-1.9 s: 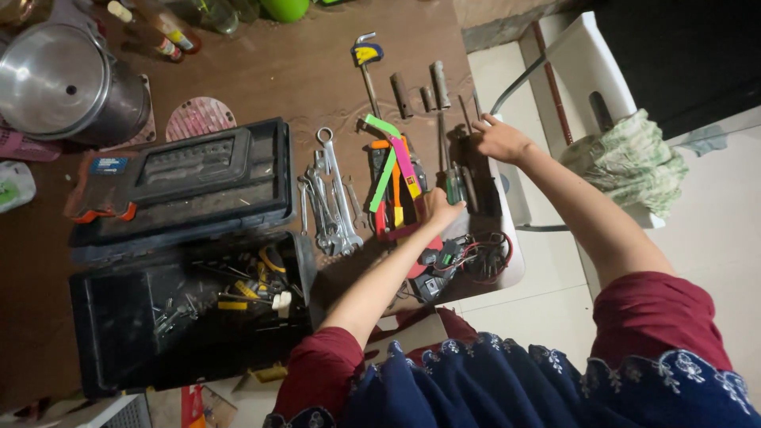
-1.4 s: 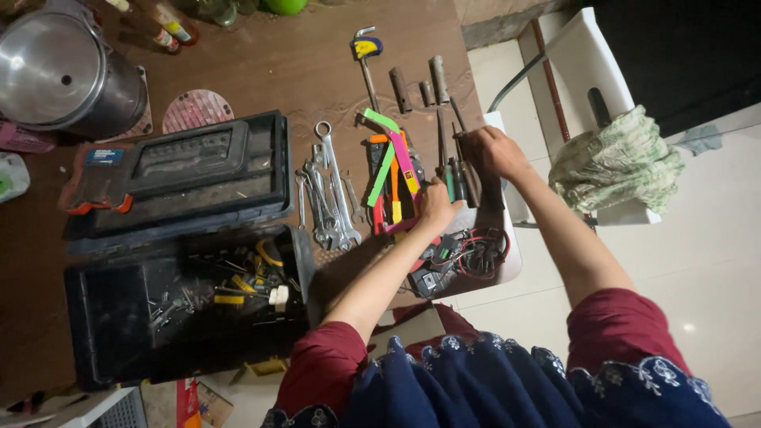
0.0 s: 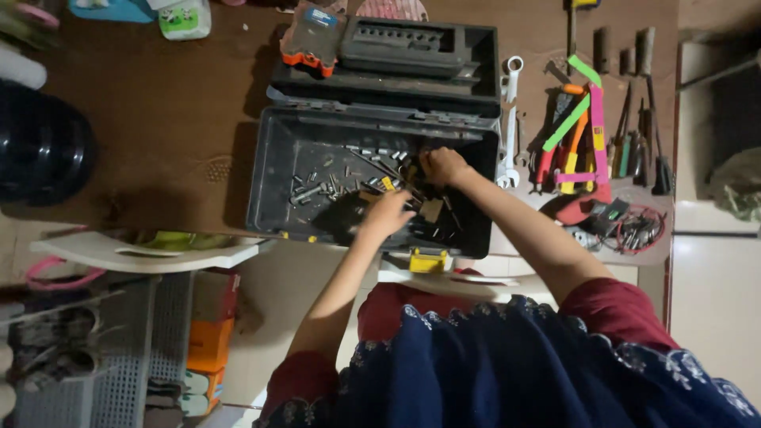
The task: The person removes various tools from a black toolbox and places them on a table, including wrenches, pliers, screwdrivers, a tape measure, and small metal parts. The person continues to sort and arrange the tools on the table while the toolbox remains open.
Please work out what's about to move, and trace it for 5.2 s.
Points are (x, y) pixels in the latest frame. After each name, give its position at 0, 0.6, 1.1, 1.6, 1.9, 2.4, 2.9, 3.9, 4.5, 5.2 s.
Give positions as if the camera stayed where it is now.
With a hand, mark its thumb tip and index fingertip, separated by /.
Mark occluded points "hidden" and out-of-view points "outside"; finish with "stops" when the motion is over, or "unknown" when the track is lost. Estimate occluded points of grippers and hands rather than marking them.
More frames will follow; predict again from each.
yellow and black handled soldering iron: (426, 160) (577, 166) (718, 162) (671, 150) (652, 154) (623, 152) stops
white plug adapter: (430, 210) (439, 210) (558, 195) (604, 229) (605, 232) (599, 239) (587, 235) (642, 273) (646, 271) (643, 260)
long black screwdriver: (656, 138) (656, 138) (656, 138) (656, 138) (656, 138) (650, 148) (642, 147) stops
left hand: (411, 213)/(410, 199) (436, 208)/(444, 194) (560, 215)/(570, 182) (611, 245)/(623, 217) (619, 249)/(624, 220) (617, 253)/(622, 226) (608, 250)/(616, 222) (646, 276)/(661, 263) (647, 292)/(679, 262) (649, 255)/(664, 239)
right hand: (418, 158)/(432, 165) (557, 164)/(585, 157) (737, 169)/(738, 170) (676, 157)/(694, 154) (659, 166)/(676, 157) (668, 159)/(677, 161) (674, 178)/(668, 173) (697, 277)/(700, 269) (689, 270)/(688, 262) (698, 261)/(704, 253)

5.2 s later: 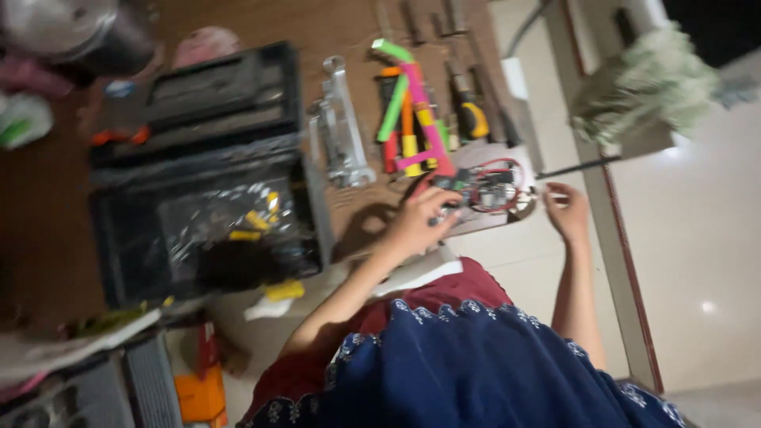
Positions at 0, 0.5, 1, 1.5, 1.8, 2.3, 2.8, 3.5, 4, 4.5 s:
large open-ended wrench: hidden hidden hidden hidden hidden (240, 263) (240, 263) (278, 262) (267, 266) (251, 213)
long metal socket rod: hidden (185, 252) (204, 247) (219, 242) (227, 240) (187, 259) (185, 237) (208, 236) (220, 235) (206, 247)
black power adapter: (442, 214) (420, 224) stops
left hand: (456, 217)/(461, 199) (211, 239)/(212, 231) (248, 232)/(248, 223) (243, 238)/(242, 232) (236, 242)/(235, 237) (166, 267)/(166, 270) (149, 250)/(155, 251) (173, 242)/(178, 241) (190, 249)/(193, 245) (217, 256)/(219, 253)
right hand: (544, 193)/(549, 183) (253, 226)/(247, 221) (301, 220)/(304, 218) (299, 229)/(300, 220) (295, 226)/(299, 219) (247, 239)/(255, 231) (219, 259)/(229, 251) (280, 249)/(286, 251) (270, 256)/(275, 253) (245, 221)/(245, 221)

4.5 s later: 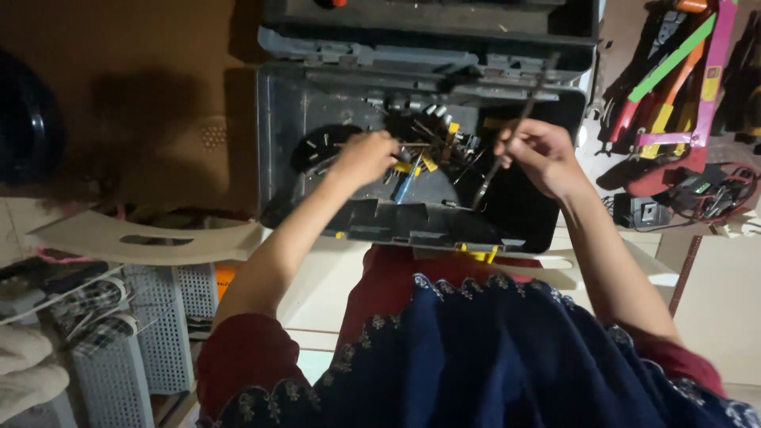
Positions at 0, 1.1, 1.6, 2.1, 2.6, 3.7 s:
large open-ended wrench: (514, 133) (649, 148) outside outside (746, 103) hidden
small blue screwdriver: (407, 182) (421, 174) (701, 126) (699, 71) hidden hidden
long metal socket rod: (380, 145) (362, 153) hidden hidden hidden (377, 139)
left hand: (392, 161)/(392, 157) (427, 187)/(411, 188) outside/(757, 121) outside (705, 91)/(694, 94) (360, 144)/(353, 141)
right hand: (511, 143)/(507, 142) (644, 160)/(637, 148) outside outside (756, 108)/(754, 99) (575, 19)/(575, 18)

